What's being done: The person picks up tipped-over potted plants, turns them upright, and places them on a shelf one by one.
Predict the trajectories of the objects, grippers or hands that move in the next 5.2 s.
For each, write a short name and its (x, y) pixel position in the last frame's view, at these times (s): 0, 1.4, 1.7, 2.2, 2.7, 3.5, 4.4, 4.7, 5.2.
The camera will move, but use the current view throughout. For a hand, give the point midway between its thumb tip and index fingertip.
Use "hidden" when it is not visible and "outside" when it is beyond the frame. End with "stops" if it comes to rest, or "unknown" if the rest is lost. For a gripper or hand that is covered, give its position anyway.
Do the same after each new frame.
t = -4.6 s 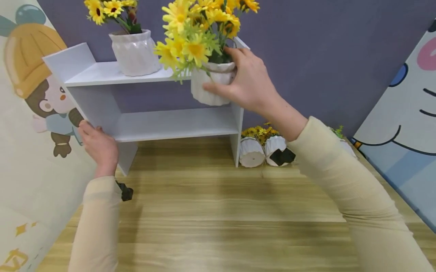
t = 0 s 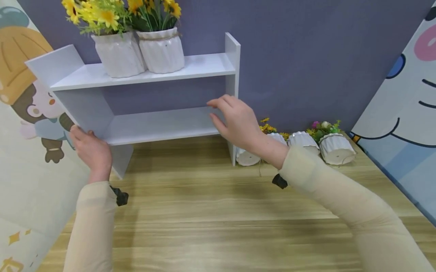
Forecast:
white ribbed pot with yellow sunflowers and twine: (247, 155) (247, 155) (247, 155) (247, 149) (245, 148) (247, 151) (251, 150) (254, 152) (257, 156)
right hand: (210, 109) (252, 137) (250, 138) (246, 135) (243, 139) (242, 145) (252, 153) (256, 158) (261, 164)

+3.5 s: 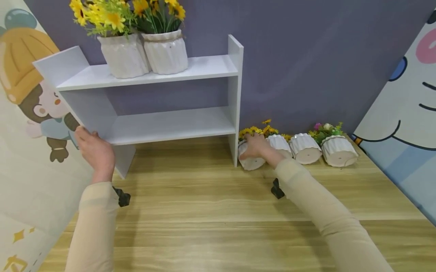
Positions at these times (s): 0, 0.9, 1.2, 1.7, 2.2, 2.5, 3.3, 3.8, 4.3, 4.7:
white ribbed pot with yellow sunflowers and twine: (250, 151) (252, 151) (254, 152) (256, 157) (255, 158) (254, 161) (253, 160) (253, 161) (254, 163) (255, 165)
right hand: (244, 146) (254, 154) (258, 159) (263, 165) (258, 167) (257, 169) (255, 162) (257, 164) stops

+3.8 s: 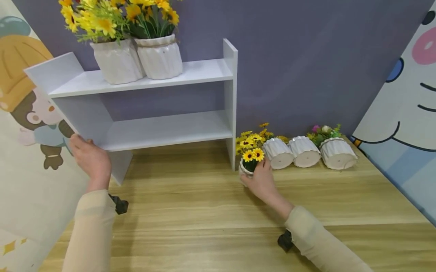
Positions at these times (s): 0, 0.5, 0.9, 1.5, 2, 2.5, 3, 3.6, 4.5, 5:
white ribbed pot with yellow sunflowers and twine: (249, 165) (250, 167) (251, 169) (250, 169) (252, 152) (247, 135) (238, 117) (225, 83) (208, 47) (199, 49)
right hand: (255, 167) (255, 168) (256, 169) (253, 165) (254, 151) (250, 134) (240, 112) (227, 77) (209, 35) (199, 36)

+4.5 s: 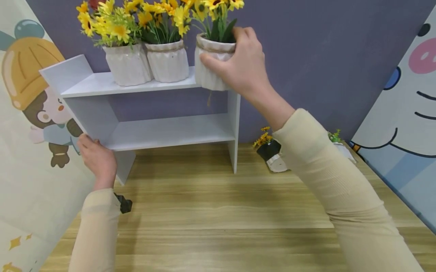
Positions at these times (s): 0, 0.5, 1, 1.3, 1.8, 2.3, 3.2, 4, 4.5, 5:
white ribbed pot with yellow sunflowers and twine: (215, 53) (206, 54) (204, 53) (202, 51) (204, 49) (210, 49) stops
small white ribbed pot with yellow-orange sunflowers: (275, 159) (275, 159) (275, 159) (275, 159) (275, 159) (275, 159) (275, 159) (275, 159) (273, 152) (271, 151)
right hand: (217, 42) (207, 43) (206, 40) (206, 39) (210, 31) (235, 30) (268, 91) (273, 135) (270, 147) (270, 153)

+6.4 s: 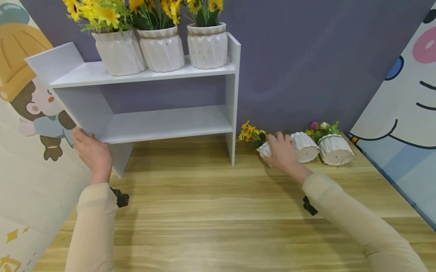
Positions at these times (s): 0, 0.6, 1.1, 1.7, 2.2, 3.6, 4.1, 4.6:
small white ribbed pot with yellow-orange sunflowers: (267, 147) (260, 152) (261, 153) (265, 157) (264, 157) (260, 164) (248, 171) (232, 170)
right hand: (268, 149) (266, 155) (268, 153) (274, 158) (270, 161) (266, 164) (253, 170) (235, 169)

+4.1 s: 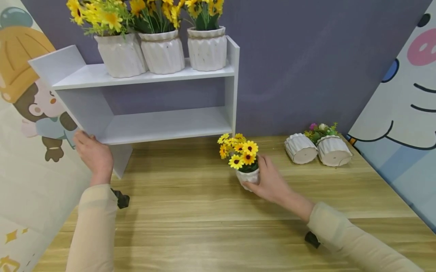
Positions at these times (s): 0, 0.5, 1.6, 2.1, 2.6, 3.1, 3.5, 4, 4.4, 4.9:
small white ribbed pot with yellow-orange sunflowers: (247, 172) (232, 170) (201, 138) (202, 126) (192, 115) (181, 113) (169, 113) (153, 112) (147, 111) (143, 110)
right hand: (252, 170) (235, 170) (204, 135) (204, 123) (195, 116) (183, 112) (172, 112) (155, 111) (149, 111) (145, 111)

